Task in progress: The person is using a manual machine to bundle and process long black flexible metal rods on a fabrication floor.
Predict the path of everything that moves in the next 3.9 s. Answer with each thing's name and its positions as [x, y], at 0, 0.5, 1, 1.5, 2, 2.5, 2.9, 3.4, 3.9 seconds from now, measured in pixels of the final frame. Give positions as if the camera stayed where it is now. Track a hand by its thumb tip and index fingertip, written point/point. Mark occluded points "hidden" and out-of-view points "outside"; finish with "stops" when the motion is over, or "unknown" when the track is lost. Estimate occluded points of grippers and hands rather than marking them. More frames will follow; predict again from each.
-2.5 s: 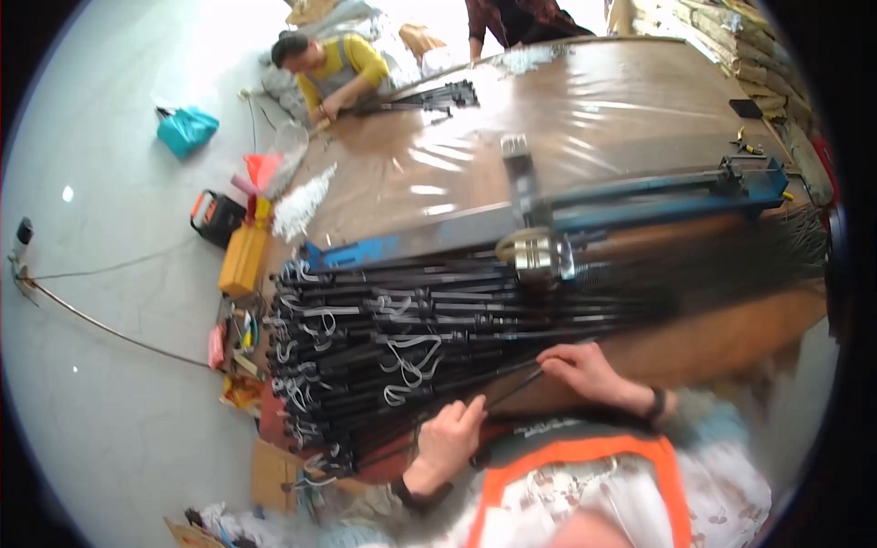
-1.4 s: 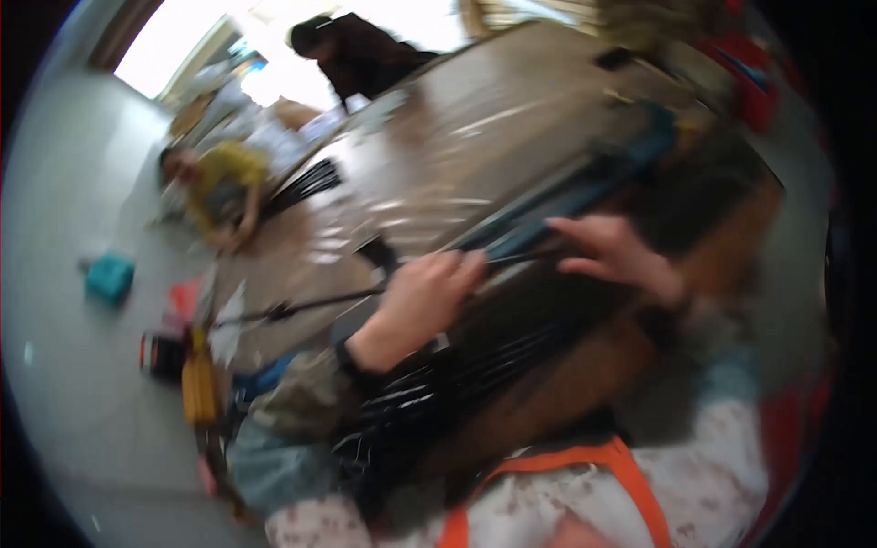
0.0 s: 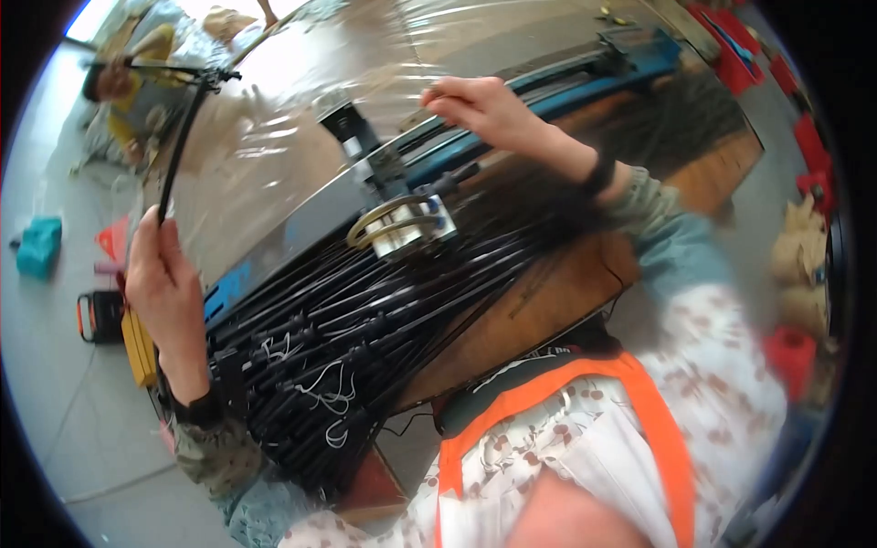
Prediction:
black umbrella shaft: [151, 260] [188, 325] [283, 199] [287, 226] [287, 233] [278, 244] [253, 203] [224, 199] [224, 199]
black umbrella shaft: hidden hidden hidden hidden hidden hidden hidden [512, 251] [503, 176]
long coil spring: [315, 27] [271, 50] [509, 74] [498, 87] [486, 99] [486, 99] hidden hidden hidden
long coil spring: hidden hidden hidden hidden hidden hidden hidden [632, 175] [680, 128]
left hand: [164, 225]/[157, 211] [180, 303]/[171, 290] [329, 170]/[320, 171] [335, 183]/[332, 190] [338, 186]/[331, 189] [336, 186]/[325, 195] [291, 186]/[290, 181] [537, 237]/[556, 194] [539, 173]/[561, 140]
right hand: [435, 111]/[428, 104] [343, 189]/[353, 180] [589, 47]/[591, 45] [578, 56]/[581, 52] [545, 87]/[528, 71] [491, 177]/[483, 162] [539, 192]/[548, 173] [572, 210]/[577, 203] [638, 118]/[644, 118]

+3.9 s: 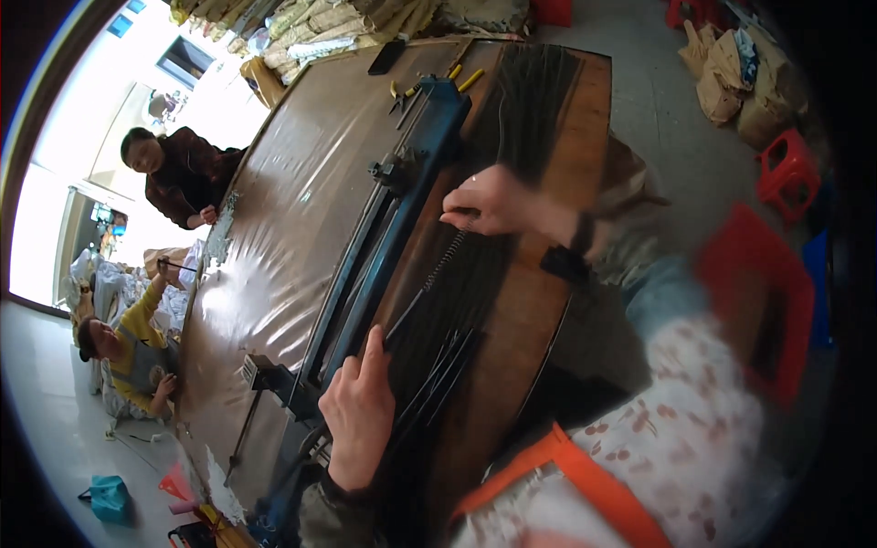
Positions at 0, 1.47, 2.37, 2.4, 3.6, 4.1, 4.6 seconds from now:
black umbrella shaft: [349, 390] [245, 538] [246, 525] [250, 524] [284, 452] [276, 427] [242, 431]
long coil spring: [477, 199] [187, 439] [264, 395] [279, 384] [319, 338] hidden hidden
left hand: [380, 361]/[376, 328] [237, 523]/[224, 513] [244, 506]/[233, 496] [248, 505]/[237, 494] [292, 415]/[292, 421] [284, 411]/[282, 413] [415, 417]/[404, 391]
right hand: [448, 216]/[452, 211] [268, 409]/[269, 403] [309, 320]/[307, 321] [323, 292]/[321, 297] [381, 345]/[363, 335] [380, 370]/[372, 346] [442, 359]/[442, 347]

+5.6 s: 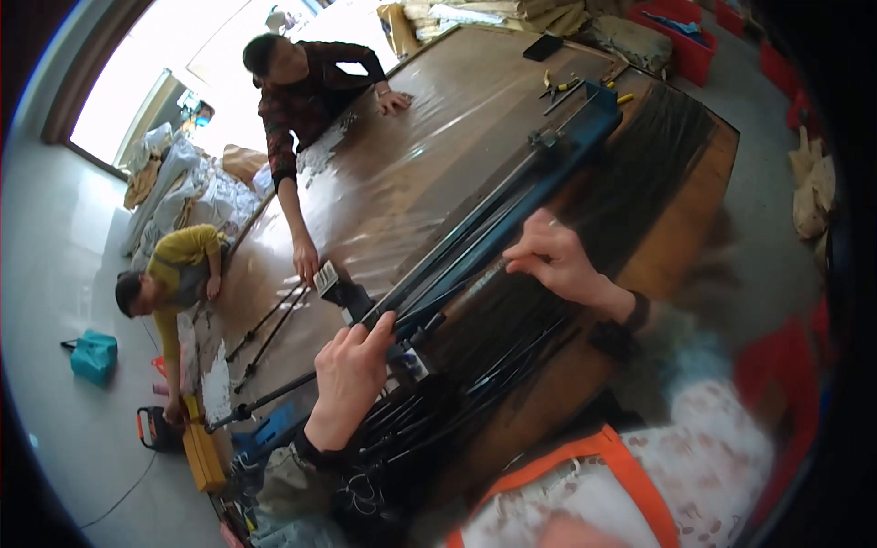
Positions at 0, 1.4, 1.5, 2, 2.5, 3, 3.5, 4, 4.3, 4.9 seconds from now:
black umbrella shaft: [336, 367] [232, 431] [234, 431] [291, 383] [296, 378] [307, 372] [279, 358] [326, 321] stops
black umbrella shaft: hidden hidden hidden hidden hidden hidden hidden [462, 372] [425, 326] [347, 349]
long coil spring: [514, 256] [293, 259] [351, 274] [478, 203] [473, 217] [473, 217] hidden hidden hidden hidden
long coil spring: hidden hidden hidden hidden hidden hidden hidden [569, 258] [586, 232] [467, 244]
left hand: [385, 343]/[389, 317] [236, 413]/[228, 403] [239, 414]/[233, 403] [340, 338]/[336, 343] [343, 336]/[340, 339] [336, 340]/[332, 348] [281, 358]/[280, 353] [490, 346]/[492, 318] [445, 315]/[453, 285] [355, 341]/[375, 302]
right hand: [512, 265]/[510, 252] [353, 298]/[350, 297] [407, 243]/[405, 245] [514, 162]/[514, 161] [485, 201]/[466, 196] [460, 304]/[446, 292] [551, 335]/[550, 316] [537, 311]/[532, 287] [532, 269]/[526, 250] [465, 271]/[448, 239]

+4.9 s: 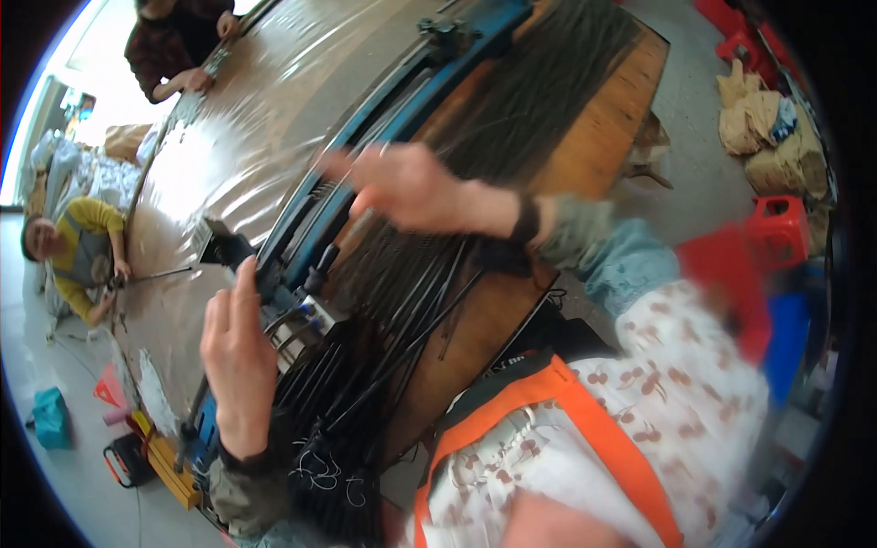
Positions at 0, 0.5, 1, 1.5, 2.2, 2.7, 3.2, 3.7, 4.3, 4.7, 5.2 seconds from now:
black umbrella shaft: [233, 329] [151, 449] [177, 448] [208, 356] [218, 353] [222, 351] [226, 330] [202, 330] stops
black umbrella shaft: hidden hidden hidden hidden hidden hidden hidden hidden [315, 407] [330, 390] [255, 259]
long coil spring: [349, 162] [199, 203] [164, 253] [345, 121] [348, 132] [295, 190] hidden hidden hidden hidden hidden
long coil spring: hidden hidden hidden hidden hidden hidden hidden hidden [424, 275] [435, 260] [452, 126]
left hand: [244, 312]/[251, 259] [138, 431]/[125, 420] [172, 433]/[159, 422] [226, 305]/[224, 312] [243, 297]/[242, 305] [234, 304]/[233, 316] [235, 304]/[233, 311] [305, 370]/[298, 367] [334, 394]/[326, 361] [349, 379]/[340, 346] [272, 259]/[283, 218]
right hand: [352, 195]/[322, 159] [217, 296]/[215, 289] [238, 258]/[236, 257] [404, 54]/[405, 51] [419, 52]/[410, 50] [367, 214]/[344, 199] [349, 256]/[333, 238] [387, 251]/[380, 243] [385, 333]/[379, 321] [400, 325]/[379, 309] [408, 168]/[384, 136]

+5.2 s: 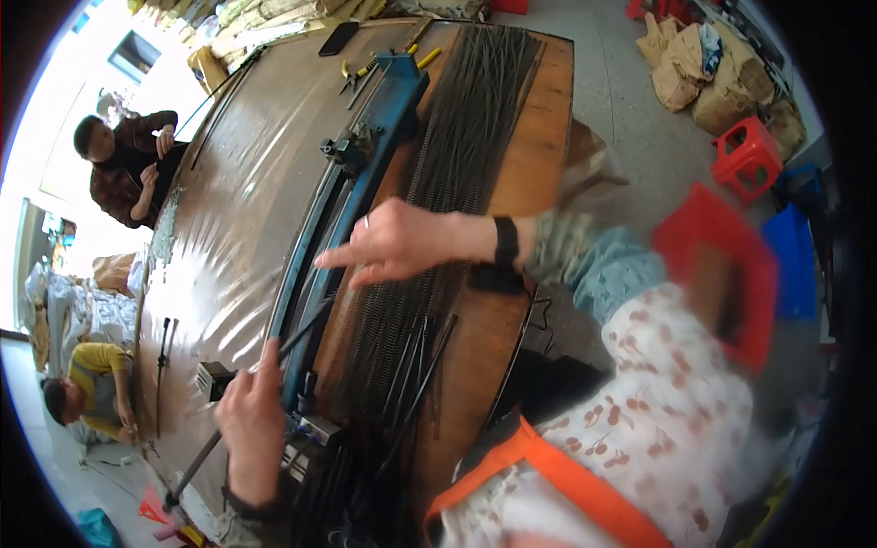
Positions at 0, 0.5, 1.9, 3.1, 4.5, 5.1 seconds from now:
black umbrella shaft: [254, 386] [253, 371] [292, 367] [236, 457] [233, 540] [237, 485]
long coil spring: hidden hidden hidden [308, 301] [235, 372] [307, 246]
left hand: [268, 384]/[268, 349] [279, 346]/[277, 329] [361, 371]/[375, 343] [246, 449]/[236, 420] [229, 527]/[218, 520] [251, 424]/[252, 424]
right hand: [357, 282]/[327, 262] [350, 284]/[317, 247] [440, 82]/[436, 76] [309, 344]/[275, 318] [271, 295]/[270, 303] [332, 168]/[331, 163]

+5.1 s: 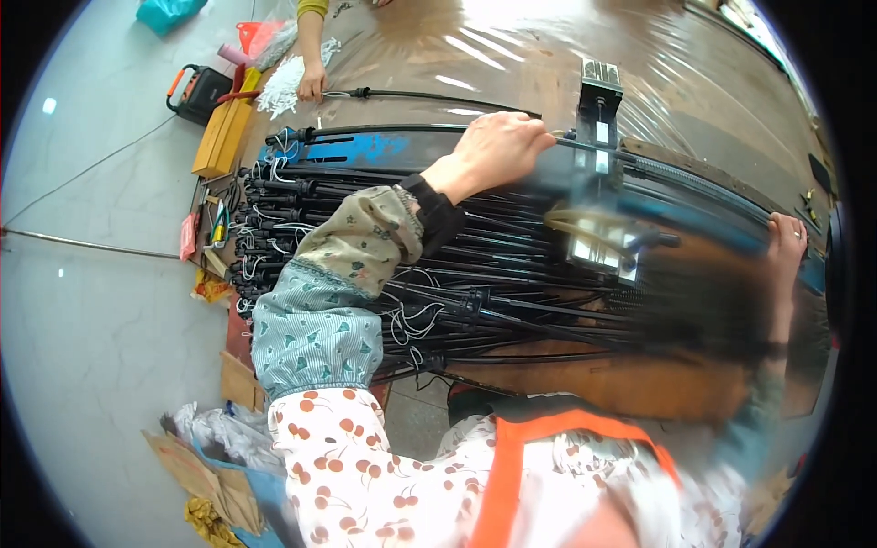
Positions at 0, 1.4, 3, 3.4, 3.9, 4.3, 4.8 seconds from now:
black umbrella shaft: [452, 129] [513, 132] [618, 38] hidden hidden hidden hidden
black umbrella shaft: hidden hidden [610, 174] [395, 41] [305, 145] [321, 139] [458, 127]
long coil spring: hidden hidden [755, 295] [683, 93] outside [571, 95] [710, 185]
left hand: [549, 141]/[538, 139] [536, 132]/[530, 126] [606, 179]/[655, 176] [415, 27]/[418, 8] [316, 131]/[314, 115] [338, 128]/[338, 110] [552, 141]/[535, 137]
right hand: [775, 220]/[777, 218] [658, 250]/[662, 233] [746, 288]/[756, 266] [728, 224]/[732, 212] [566, 126]/[568, 120] [688, 160]/[684, 158] [771, 220]/[774, 217]

